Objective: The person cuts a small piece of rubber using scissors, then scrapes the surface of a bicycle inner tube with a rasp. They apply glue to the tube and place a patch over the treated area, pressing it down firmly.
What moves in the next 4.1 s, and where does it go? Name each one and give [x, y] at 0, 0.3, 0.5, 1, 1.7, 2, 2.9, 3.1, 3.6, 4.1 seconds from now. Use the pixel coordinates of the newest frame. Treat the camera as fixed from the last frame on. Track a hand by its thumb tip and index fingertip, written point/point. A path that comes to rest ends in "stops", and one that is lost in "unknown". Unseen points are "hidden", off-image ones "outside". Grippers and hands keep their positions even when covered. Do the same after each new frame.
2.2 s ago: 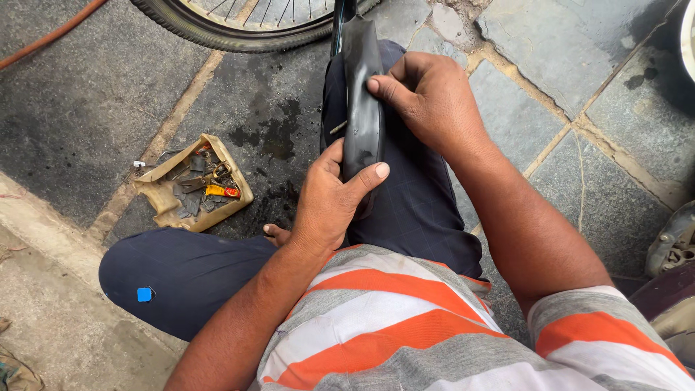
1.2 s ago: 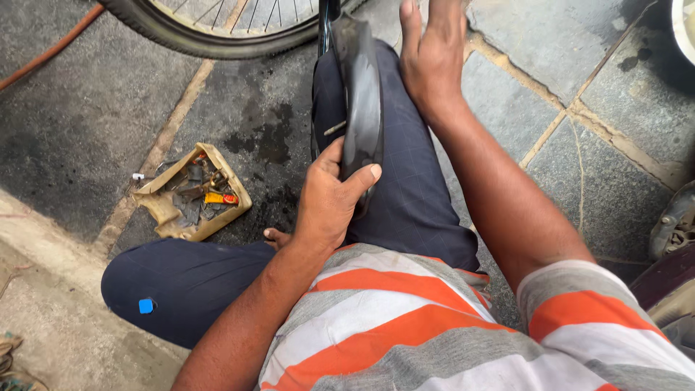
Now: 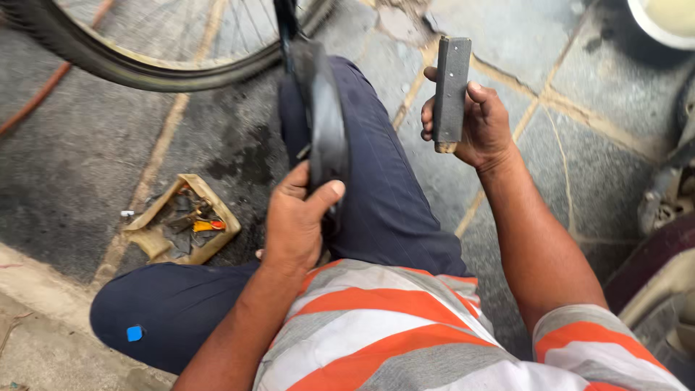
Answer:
black bicycle inner tube: [327, 130] [334, 114] [330, 93] [316, 133] [322, 112] [332, 113] [330, 113] [325, 105] [321, 101] [316, 105]
dark rasp block with wooden core: [451, 93] [402, 77] [342, 79] [337, 104] [328, 205] [366, 105] [358, 92] [340, 184] [323, 163] [318, 142]
left hand: [340, 190]/[337, 163] [339, 169]/[339, 142] [345, 163]/[343, 133] [330, 184]/[331, 157] [333, 181]/[336, 157] [337, 180]/[338, 149] [337, 177]/[338, 146] [337, 178]/[340, 146] [341, 177]/[342, 148] [336, 173]/[339, 144]
right hand: [471, 89]/[430, 77] [421, 47]/[388, 62] [366, 38]/[337, 47] [394, 53]/[321, 51] [336, 191]/[358, 121] [369, 74]/[417, 5] [366, 52]/outside [349, 185]/[360, 122] [336, 158]/[350, 99] [333, 124]/[351, 66]

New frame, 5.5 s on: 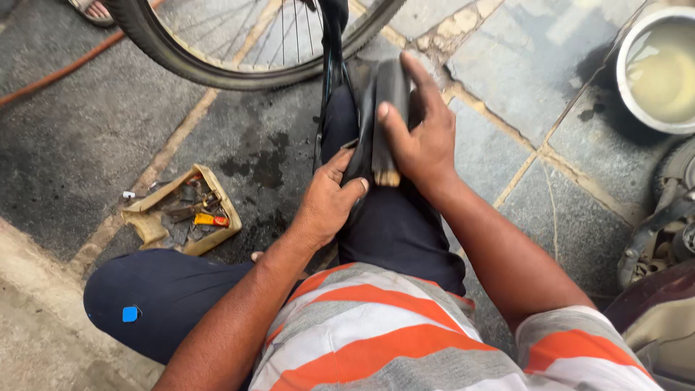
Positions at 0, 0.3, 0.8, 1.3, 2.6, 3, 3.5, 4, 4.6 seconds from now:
dark rasp block with wooden core: [390, 122] [388, 190] [386, 199] [383, 191] [411, 149] [421, 93] [413, 93] [409, 118] [380, 194]
left hand: [365, 183]/[374, 149] [360, 180]/[370, 144] [367, 176]/[369, 159] [363, 178]/[368, 162] [366, 177]/[368, 156] [361, 178]/[366, 156] [359, 168]/[365, 137] [362, 171]/[368, 132] [357, 189]/[361, 145]
right hand: [386, 111]/[411, 65] [382, 172]/[407, 114] [384, 188]/[406, 133] [378, 193]/[398, 142] [403, 139]/[436, 85] [412, 66]/[451, 25] [404, 75]/[441, 29] [400, 103]/[439, 51] [381, 178]/[409, 126]

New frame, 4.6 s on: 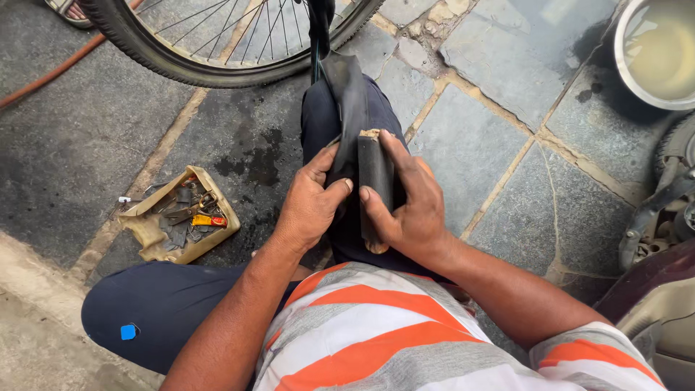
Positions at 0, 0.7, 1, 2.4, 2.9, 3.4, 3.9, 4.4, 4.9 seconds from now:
black bicycle inner tube: [352, 117] [346, 113] [347, 103] [355, 115] [356, 110] [350, 112] [347, 118] [343, 126] [354, 119]
dark rasp block with wooden core: [375, 190] [374, 94] [367, 166] [367, 197] [369, 184] [372, 158] [370, 142] [434, 142] [395, 96]
left hand: [351, 185]/[353, 140] [354, 183]/[354, 134] [349, 182]/[350, 134] [352, 176]/[359, 162] [353, 179]/[362, 151] [354, 185]/[359, 140] [353, 186]/[360, 144] [350, 186]/[351, 171] [358, 181]/[362, 172]
right hand: [375, 174]/[401, 120] [379, 77]/[410, 30] [363, 169]/[384, 118] [372, 188]/[391, 137] [370, 174]/[389, 122] [365, 159]/[388, 108] [361, 138]/[385, 90] [430, 123]/[461, 85] [394, 85]/[427, 43]

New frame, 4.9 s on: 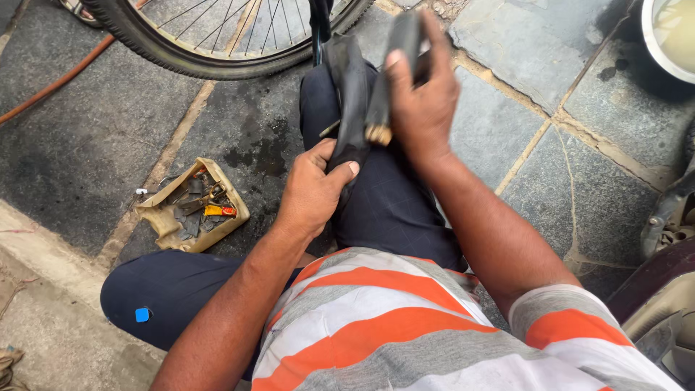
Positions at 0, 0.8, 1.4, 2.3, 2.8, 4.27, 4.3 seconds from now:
black bicycle inner tube: [352, 102] [349, 102] [349, 103] [338, 98] [347, 91] stops
dark rasp block with wooden core: [393, 76] [373, 140] [384, 68] [366, 96] [372, 85] [366, 80] [371, 63]
left hand: [357, 165]/[362, 156] [357, 170]/[364, 155] [352, 169]/[358, 129] [350, 168]/[354, 122] stops
right hand: [390, 64]/[425, 18] [375, 137]/[397, 88] [387, 50]/[418, 6] [361, 79]/[384, 27] [372, 69]/[396, 25] [367, 51]/[388, 4] [369, 26]/outside

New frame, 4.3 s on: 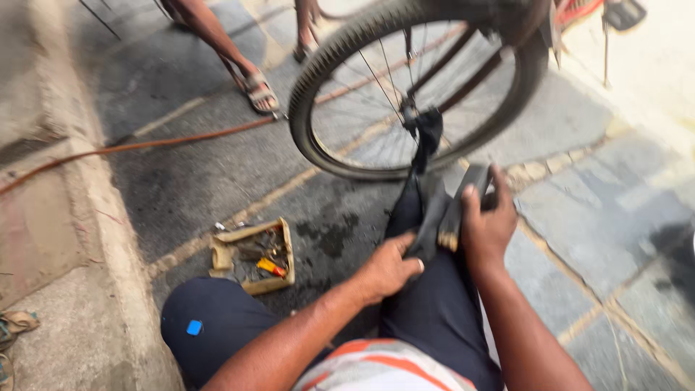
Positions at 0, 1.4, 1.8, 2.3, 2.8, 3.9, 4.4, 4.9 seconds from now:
black bicycle inner tube: [432, 215] [429, 216] [430, 211] [432, 212] [436, 211] [436, 219] [443, 225] [447, 242]
dark rasp block with wooden core: [463, 204] [447, 227] [433, 263] [432, 267] [436, 262] [462, 200] [484, 185] [504, 335]
left hand: [421, 268]/[434, 242] [430, 271]/[437, 244] [425, 270]/[430, 242] [419, 272]/[429, 256] [418, 270]/[429, 259] [417, 275]/[429, 235] [414, 269]/[436, 232] [407, 272]/[410, 255]
right hand: [469, 182]/[495, 162] [445, 218]/[471, 189] [432, 258]/[457, 224] [432, 269]/[456, 237] [433, 261]/[457, 228] [465, 190]/[492, 166] [487, 168]/[514, 152] [495, 315]/[524, 297]

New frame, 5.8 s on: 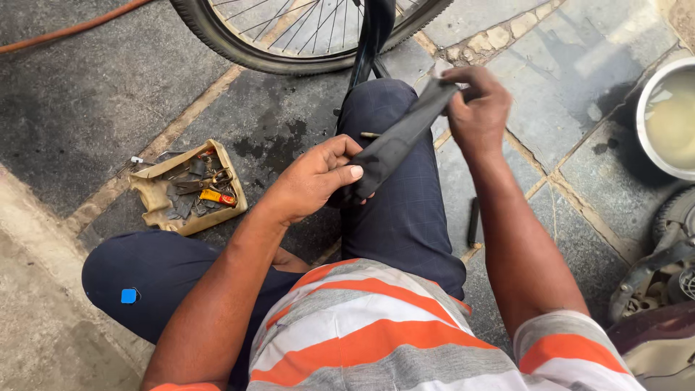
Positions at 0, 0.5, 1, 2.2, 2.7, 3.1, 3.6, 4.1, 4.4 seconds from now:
black bicycle inner tube: [402, 137] [402, 107] stops
yellow and red glue tube: [217, 197] [217, 197] [217, 197] [217, 197] [217, 197] [217, 197] [204, 193] [285, 201] [344, 183]
left hand: [360, 172]/[366, 166] [319, 134]/[311, 110] [239, 228]/[249, 224] [146, 319]/[134, 326] [215, 281]/[219, 271] [262, 255]/[268, 233] [251, 235]/[256, 229] [276, 194]/[263, 181] [349, 198]/[339, 185]
right hand: [458, 90]/[446, 83] [453, 100]/[449, 76] [241, 116]/[235, 105] [188, 202]/[166, 188] [181, 188]/[182, 180] [193, 207]/[193, 203] [178, 198]/[172, 183] [255, 208]/[258, 178] [335, 170]/[322, 158]

